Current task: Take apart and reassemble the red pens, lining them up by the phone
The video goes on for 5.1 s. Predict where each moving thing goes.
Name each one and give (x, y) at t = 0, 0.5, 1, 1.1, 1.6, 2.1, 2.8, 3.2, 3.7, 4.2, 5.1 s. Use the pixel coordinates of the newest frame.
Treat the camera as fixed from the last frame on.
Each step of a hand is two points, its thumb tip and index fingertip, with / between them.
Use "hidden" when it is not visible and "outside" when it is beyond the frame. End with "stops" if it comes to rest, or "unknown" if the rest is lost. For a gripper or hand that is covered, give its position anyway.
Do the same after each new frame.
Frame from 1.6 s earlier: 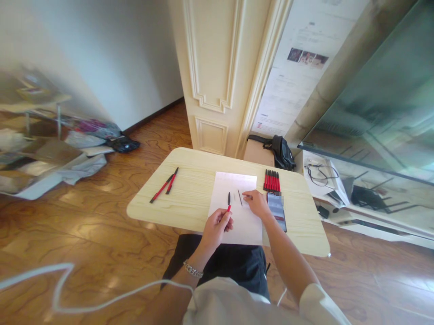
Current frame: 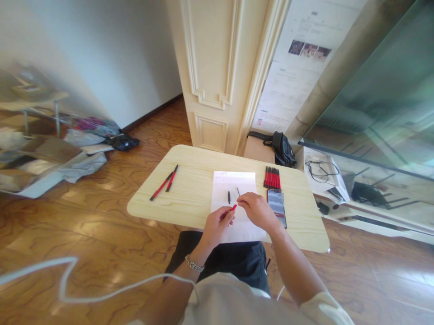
thin ink refill: (239, 192) (239, 192) (239, 190) (242, 190) (239, 193) (237, 201) (231, 199) (233, 200) stops
right hand: (240, 202)/(235, 203) (242, 194)/(240, 194) (241, 190)/(240, 191) (242, 187)/(240, 184) (240, 192)/(238, 190) (236, 204)/(237, 206) (237, 193)/(237, 194) (243, 189)/(240, 187) stops

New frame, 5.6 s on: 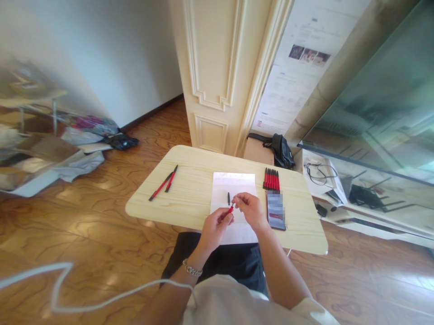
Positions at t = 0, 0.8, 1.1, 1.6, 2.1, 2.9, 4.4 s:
red pen: (228, 212) (224, 211) (227, 212) (227, 211) (229, 222) (229, 215) (229, 213)
black pen grip: (229, 199) (241, 186) (242, 186) (234, 197) (234, 203) stops
right hand: (236, 199)/(234, 199) (243, 185)/(242, 184) (245, 185)/(245, 184) (236, 194)/(236, 192) (236, 200)/(236, 198) (234, 200)/(236, 202) (234, 200)/(234, 205)

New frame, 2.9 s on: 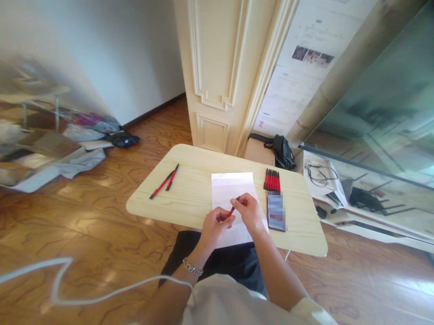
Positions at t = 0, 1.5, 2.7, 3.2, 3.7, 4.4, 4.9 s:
red pen: (229, 215) (229, 213) (252, 207) (253, 204) (257, 201) (268, 181) (259, 181)
black pen grip: (235, 204) (234, 204) (244, 218) (245, 217) (247, 215) (255, 179) (249, 179)
left hand: (235, 217)/(231, 218) (233, 217)/(231, 218) (229, 214)/(226, 206) (227, 213)/(225, 207) (225, 208)/(226, 204) (229, 199)/(233, 197) (239, 195)/(240, 185)
right hand: (234, 200)/(237, 202) (235, 200)/(234, 205) (261, 189)/(257, 196) (261, 188)/(256, 195) (261, 183)/(255, 190) (268, 173)/(264, 179) (249, 178)/(249, 179)

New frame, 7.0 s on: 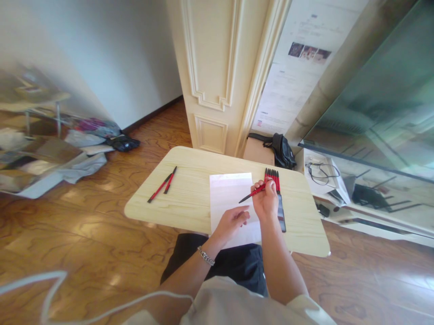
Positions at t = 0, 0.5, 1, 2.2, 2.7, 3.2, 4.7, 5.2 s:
red pen: (256, 191) (248, 207) (286, 182) (279, 182) stops
black pen grip: (245, 199) (242, 192) (285, 174) hidden hidden hidden hidden hidden
red pen: (170, 181) (170, 181) (170, 181) (170, 181) (170, 180) (201, 184) (228, 211) (226, 213)
black pen grip: (175, 170) (175, 170) (175, 170) (175, 170) (173, 171) (204, 175) (229, 196) (230, 196)
white sheet of paper: (234, 209) (234, 209) (234, 209) (233, 208) (232, 207) (232, 207) (225, 208) (225, 208)
left hand: (248, 213)/(250, 208) (247, 201)/(247, 204) (246, 207)/(245, 204) (183, 193)/(184, 191) (172, 188)/(168, 189) (199, 198)/(196, 201) (215, 218)/(213, 224) (226, 209)/(232, 212)
right hand: (271, 180)/(268, 179) (249, 217)/(247, 213) (286, 188)/(286, 188) (241, 203)/(239, 196) (227, 210)/(227, 201) (226, 209)/(227, 198) (223, 196)/(231, 198) (231, 194)/(226, 198)

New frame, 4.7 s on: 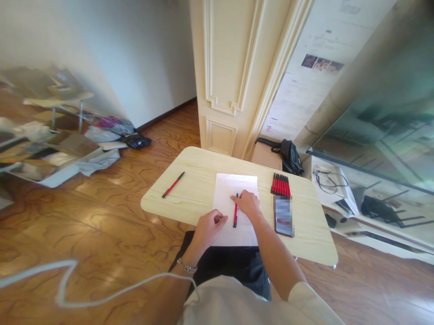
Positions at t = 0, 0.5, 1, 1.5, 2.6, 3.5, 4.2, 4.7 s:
red pen: (236, 211) (237, 213) (236, 211) (238, 211) (235, 219) (235, 219) (232, 227) (222, 230)
thin ink refill: hidden hidden hidden hidden hidden hidden (240, 205) (227, 205)
left hand: (226, 217)/(224, 222) (238, 208)/(243, 212) (242, 210)/(238, 215) (242, 212)/(240, 214) (240, 212)/(241, 211) (240, 212)/(241, 211) (239, 215)/(239, 215) (228, 213)/(228, 214)
right hand: (233, 197)/(240, 199) (243, 194)/(238, 198) (242, 195)/(237, 199) (242, 197)/(240, 198) (244, 198)/(237, 198) (240, 200)/(239, 200) (247, 191)/(244, 187) (229, 198)/(231, 198)

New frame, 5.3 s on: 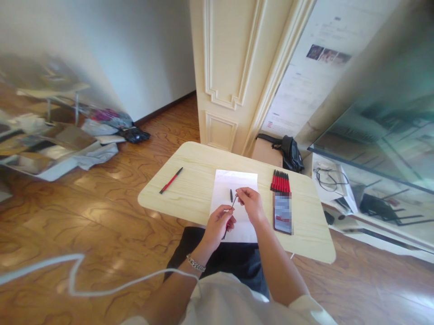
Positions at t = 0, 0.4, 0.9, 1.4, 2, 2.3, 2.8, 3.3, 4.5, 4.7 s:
thin ink refill: (235, 200) (236, 195) (235, 198) (236, 195) (240, 192) stops
right hand: (239, 190)/(236, 193) (245, 181)/(243, 184) (237, 193)/(237, 194) (237, 197)/(234, 195) (242, 194)/(242, 197) (241, 194)/(242, 198) (233, 209)/(227, 210) (235, 210)/(229, 209) (246, 194)/(245, 191) (241, 202)/(239, 202)

